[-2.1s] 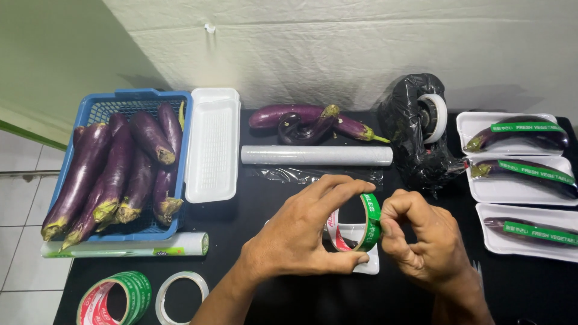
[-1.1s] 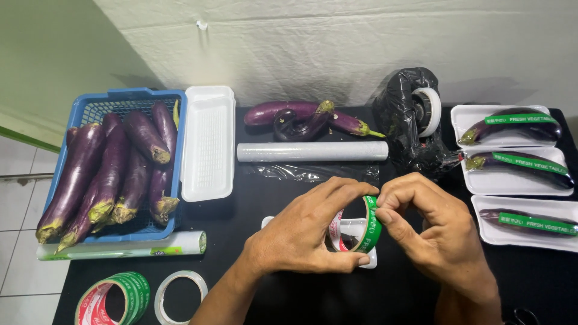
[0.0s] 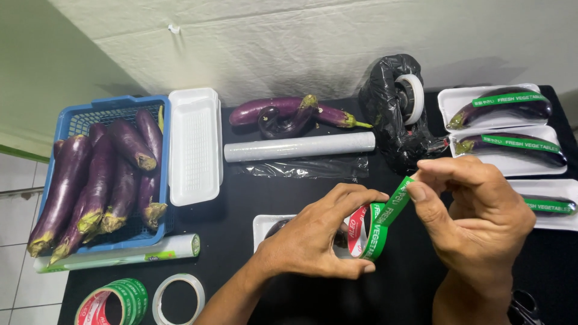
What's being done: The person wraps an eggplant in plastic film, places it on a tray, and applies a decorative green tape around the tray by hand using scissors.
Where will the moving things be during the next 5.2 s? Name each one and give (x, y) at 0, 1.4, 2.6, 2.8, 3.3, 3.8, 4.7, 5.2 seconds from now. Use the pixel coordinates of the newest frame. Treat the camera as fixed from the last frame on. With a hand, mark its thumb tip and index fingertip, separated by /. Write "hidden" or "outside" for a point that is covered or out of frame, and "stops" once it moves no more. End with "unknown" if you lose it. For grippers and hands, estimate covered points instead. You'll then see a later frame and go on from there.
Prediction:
green printed tape roll: (365, 230) (371, 229) (375, 306) (371, 280) (352, 261) (355, 295) (345, 279) (357, 290)
large black-handled scissors: (464, 252) (464, 252) (464, 252) (464, 252) (464, 252) (464, 252) (464, 252) (464, 295)
green printed tape strip: (394, 202) (422, 231) (402, 277) (402, 268) (388, 279) (345, 241) (340, 231) (353, 238)
left hand: (370, 271)/(386, 199) (383, 263)/(385, 203) (386, 324)/(411, 262) (369, 306)/(420, 269) (386, 292)/(412, 289) (380, 310)/(383, 229) (359, 306)/(369, 213) (371, 318)/(384, 223)
right hand: (412, 183)/(428, 165) (472, 205)/(518, 216) (420, 249)/(430, 233) (411, 241)/(411, 227) (366, 251)/(347, 234) (375, 308)/(361, 282) (455, 305)/(466, 290) (468, 323)/(482, 304)

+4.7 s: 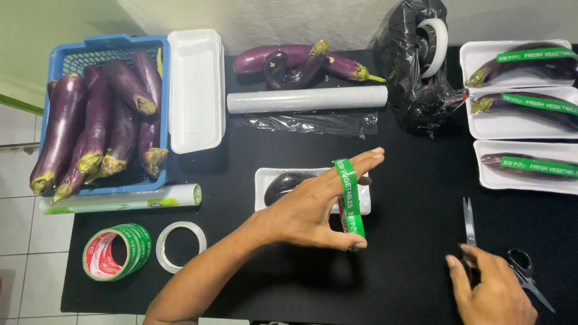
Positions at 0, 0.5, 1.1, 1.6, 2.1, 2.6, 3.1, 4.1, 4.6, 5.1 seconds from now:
green printed tape roll: (350, 219) (359, 229) (368, 264) (365, 278) (369, 282) (364, 269) (398, 237) (410, 191) stops
large black-handled scissors: (471, 239) (463, 248) (448, 280) (434, 277) (437, 276) (449, 296) (465, 250) stops
green printed tape strip: (347, 176) (360, 183) (381, 212) (381, 222) (388, 227) (384, 219) (369, 200) (359, 200) (382, 203) (386, 215)
left hand: (363, 248)/(379, 158) (374, 258)/(395, 167) (375, 291)/(418, 204) (369, 302)/(415, 220) (374, 308)/(422, 222) (380, 297)/(419, 209) (417, 268)/(399, 167) (360, 234)/(374, 160) (390, 254)/(401, 223) (360, 198)/(382, 221)
right hand: (452, 259)/(464, 246) (462, 278)/(478, 260) (462, 321)/(432, 279) (455, 312)/(426, 281) (455, 311)/(436, 283) outside/(447, 278) (464, 288)/(474, 260) (373, 213)/(376, 230) (418, 201)/(417, 224) (407, 226)/(409, 248)

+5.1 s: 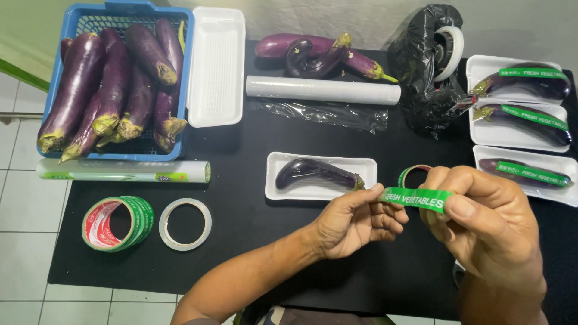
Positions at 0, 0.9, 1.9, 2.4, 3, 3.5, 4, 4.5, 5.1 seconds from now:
green printed tape strip: (415, 198) (305, 167) (352, 189) (345, 187) (330, 175) stops
left hand: (380, 185)/(401, 208) (275, 161)/(274, 170) (344, 175)/(344, 183) (324, 172)/(325, 177) (293, 168)/(292, 173) (292, 166)/(289, 171) (288, 162)/(289, 158) (293, 168)/(291, 165) (309, 167)/(301, 146)
right hand: (451, 199)/(446, 222) (378, 167)/(387, 184) (362, 173)/(343, 186) (366, 186)/(358, 185) (365, 176)/(368, 167) (360, 173)/(363, 172) (362, 176)/(364, 174) stops

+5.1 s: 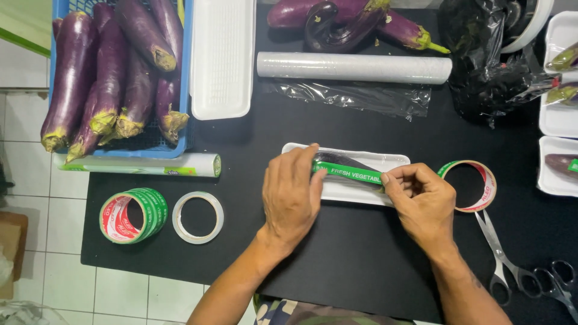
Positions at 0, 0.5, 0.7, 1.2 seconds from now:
left hand: (324, 170)/(316, 145) (360, 217)/(355, 165) (364, 221)/(364, 170) (339, 221)/(337, 170)
right hand: (385, 176)/(388, 176) (385, 177)/(388, 176) (383, 181)/(401, 171) (358, 210)/(369, 180)

